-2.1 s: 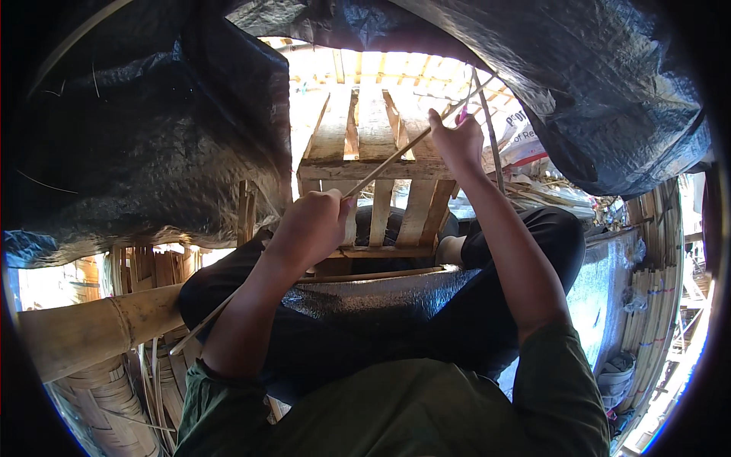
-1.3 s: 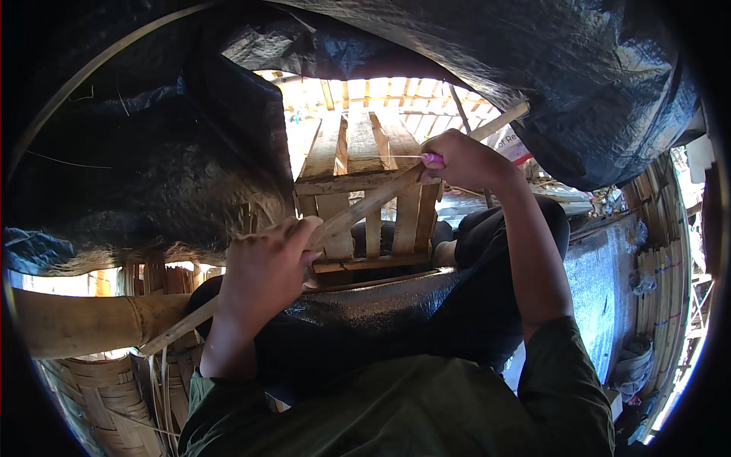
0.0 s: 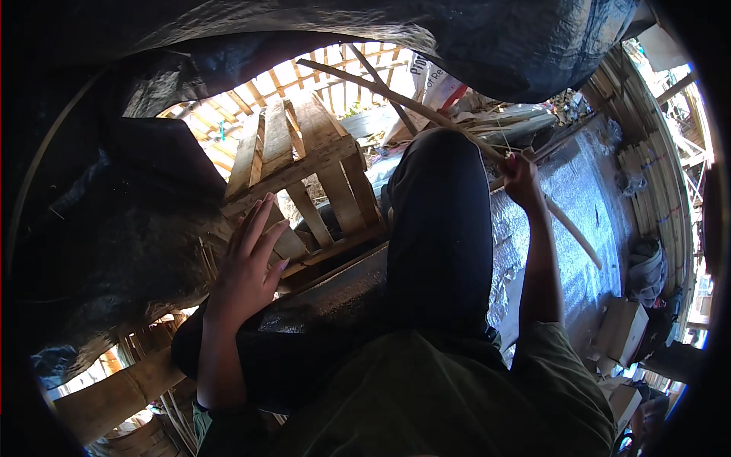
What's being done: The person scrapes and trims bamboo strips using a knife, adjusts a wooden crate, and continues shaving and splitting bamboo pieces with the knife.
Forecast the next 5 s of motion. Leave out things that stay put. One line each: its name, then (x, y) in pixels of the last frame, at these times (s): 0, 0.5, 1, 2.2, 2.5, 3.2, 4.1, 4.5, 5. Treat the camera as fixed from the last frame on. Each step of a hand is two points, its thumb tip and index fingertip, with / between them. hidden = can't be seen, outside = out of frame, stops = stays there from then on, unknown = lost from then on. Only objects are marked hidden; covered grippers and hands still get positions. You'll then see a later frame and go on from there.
long bamboo strip: (480, 145) (481, 210) (481, 225) (391, 134) stops
knife with pink handle: (508, 152) (498, 208) (493, 215) hidden hidden hidden hidden hidden hidden
slatted wooden crate: (292, 171) (292, 171) (292, 171) (292, 171) (291, 175) (293, 179) (298, 168) (294, 166) (282, 151)
left hand: (281, 264)/(286, 223) (295, 268)/(304, 230) (301, 273)/(310, 236) (255, 174)/(250, 162) (245, 168)/(229, 179) (260, 167)/(251, 184) (269, 181)/(253, 192) (269, 196)/(257, 207) (257, 177)/(248, 191)
right hand: (502, 162)/(508, 165) (487, 213)/(493, 217) (487, 222)/(491, 221) (286, 62)/(296, 66) (294, 121)/(310, 112) (304, 140)/(329, 124) (326, 154)/(354, 144) (335, 167)/(359, 155) (325, 143)/(345, 135)

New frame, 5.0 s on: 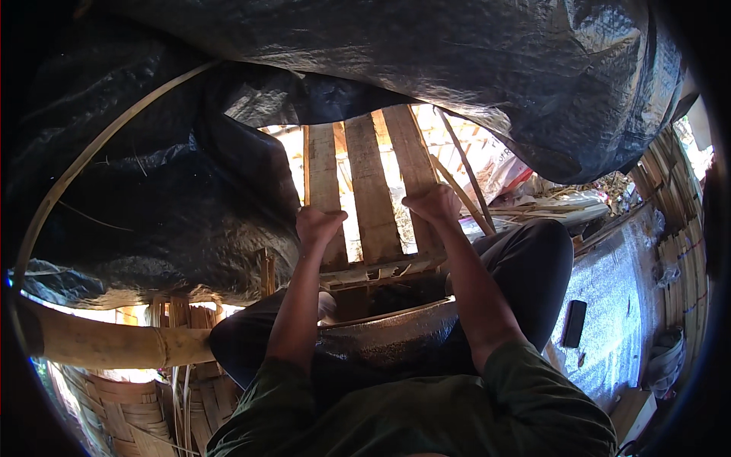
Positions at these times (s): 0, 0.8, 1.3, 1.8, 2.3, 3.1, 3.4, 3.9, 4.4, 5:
long bamboo strip: (471, 206) (471, 206) (471, 206) (471, 206) (471, 206) (471, 206) (523, 296) (519, 252) (503, 192) (438, 182)
left hand: (342, 212)/(329, 222) (354, 208)/(314, 190) (368, 238)/(407, 230) (403, 266)/(413, 184) (409, 219)/(420, 189) (402, 220)/(423, 205) (403, 219)/(425, 206) (406, 222)/(423, 202) (448, 240)/(471, 202) (402, 203)/(410, 176)
right hand: (409, 200)/(427, 197) (399, 186)/(433, 171) (368, 168)/(333, 195) (408, 173)/(421, 161) (511, 239)/(517, 244) (493, 254)/(495, 253) (495, 271)/(498, 261) (523, 265)/(521, 251) (532, 224)/(526, 207) (578, 239)/(583, 231)

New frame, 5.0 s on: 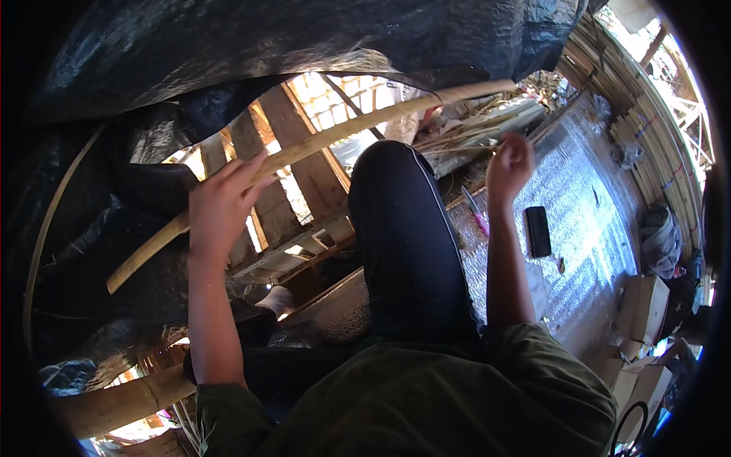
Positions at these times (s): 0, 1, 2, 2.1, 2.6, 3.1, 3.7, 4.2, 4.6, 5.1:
long bamboo strip: (308, 145) (247, 198) (233, 220) (235, 214) (236, 223) (267, 251) (281, 260) (260, 269) (257, 264) (262, 272)
knife with pink handle: (476, 213) (418, 67) (288, 162) (292, 173) (284, 177) (303, 189) (291, 153) (270, 157) stops
slatted wooden crate: (272, 194) (272, 194) (272, 194) (272, 194) (272, 194) (272, 194) (272, 194) (284, 202) (289, 200) (275, 190)
left hand: (268, 182)/(265, 153) (232, 236)/(223, 222) (241, 266)/(238, 261) (243, 262)/(240, 257) (247, 256)/(244, 249) (275, 271)/(276, 278) (290, 274)/(286, 280) (289, 280)/(287, 285) (287, 278)/(283, 284) (264, 248)/(255, 262)
right hand: (498, 145)/(500, 134) (438, 81)/(437, 73) (296, 180)/(307, 165) (298, 180)/(308, 169) (295, 191)/(300, 171) (304, 214)/(328, 194) (299, 163)/(306, 165) (272, 174)/(282, 162) (273, 181)/(286, 164) (271, 180)/(285, 159)

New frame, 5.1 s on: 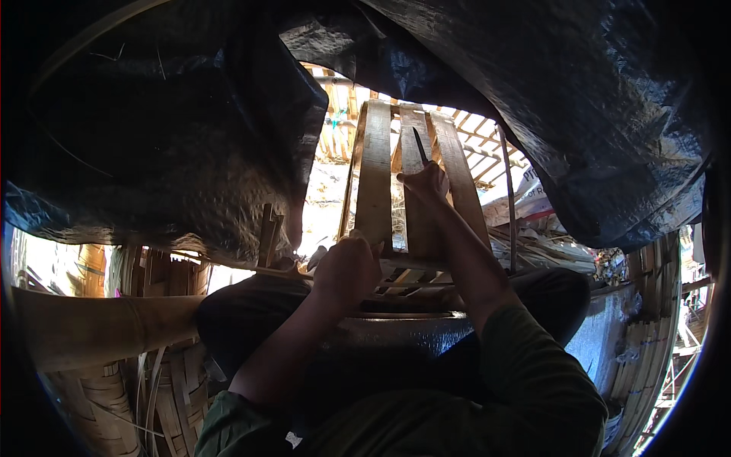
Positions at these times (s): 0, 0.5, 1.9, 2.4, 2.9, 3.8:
long bamboo strip: (383, 284) (388, 301) (385, 285) (387, 283) (409, 325) (441, 345)
knife with pink handle: (424, 158) (433, 157) (437, 157) (435, 160) (433, 165) (431, 175)
left hand: (384, 254)/(356, 254) (383, 279)/(364, 278) (382, 258)/(355, 259) (379, 250)/(339, 228) (399, 327)/(379, 321) (362, 196)/(343, 201)
right hand: (401, 178)/(423, 169) (409, 180)/(432, 169) (414, 175)/(436, 171) (413, 179)/(433, 170) (408, 186)/(433, 176) (412, 195)/(432, 184)

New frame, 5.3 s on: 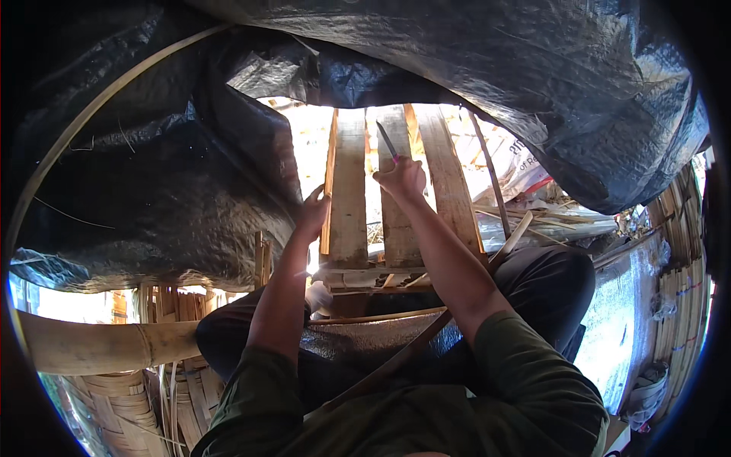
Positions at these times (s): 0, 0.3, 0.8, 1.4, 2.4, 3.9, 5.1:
long bamboo strip: (423, 339) (423, 339) (423, 339) (423, 339) (402, 357) (341, 241) (336, 246)
knife with pink handle: (395, 155) (395, 159) (376, 142) (385, 148) (424, 298) (440, 187) (396, 200)
slatted wooden crate: (397, 200) (396, 204) (386, 192) (386, 190) (381, 194) stops
left hand: (330, 197)/(325, 188) (327, 212)/(332, 207) (312, 195)/(316, 182) (312, 188)/(312, 181) (387, 378)/(374, 375) (327, 254)/(321, 253) (323, 278)/(312, 283)
right hand: (378, 174)/(396, 157) (379, 183)/(396, 166) (363, 163)/(380, 149) (378, 170)/(392, 157) (446, 306)/(446, 298) (444, 196)/(456, 198) (400, 203)/(408, 198)

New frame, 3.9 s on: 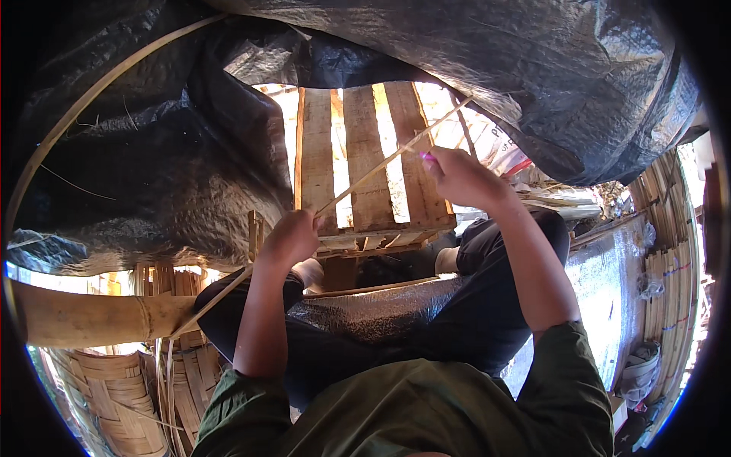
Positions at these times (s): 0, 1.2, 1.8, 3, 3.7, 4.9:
long bamboo strip: (331, 205) (330, 210) (338, 213) (347, 215) stops
knife with pink handle: (420, 154) (381, 171) (356, 213) (389, 176) (381, 190) (383, 210)
left hand: (318, 222)/(312, 223) (315, 242)/(304, 250) (334, 236)/(321, 245) (349, 232)/(335, 241) (349, 235)/(335, 244) (347, 239)/(332, 248)
right hand: (424, 162)/(435, 165) (384, 174)/(392, 169) (366, 214)/(377, 220) (394, 184)/(405, 199) (391, 193)/(405, 209) (391, 199)/(407, 216)

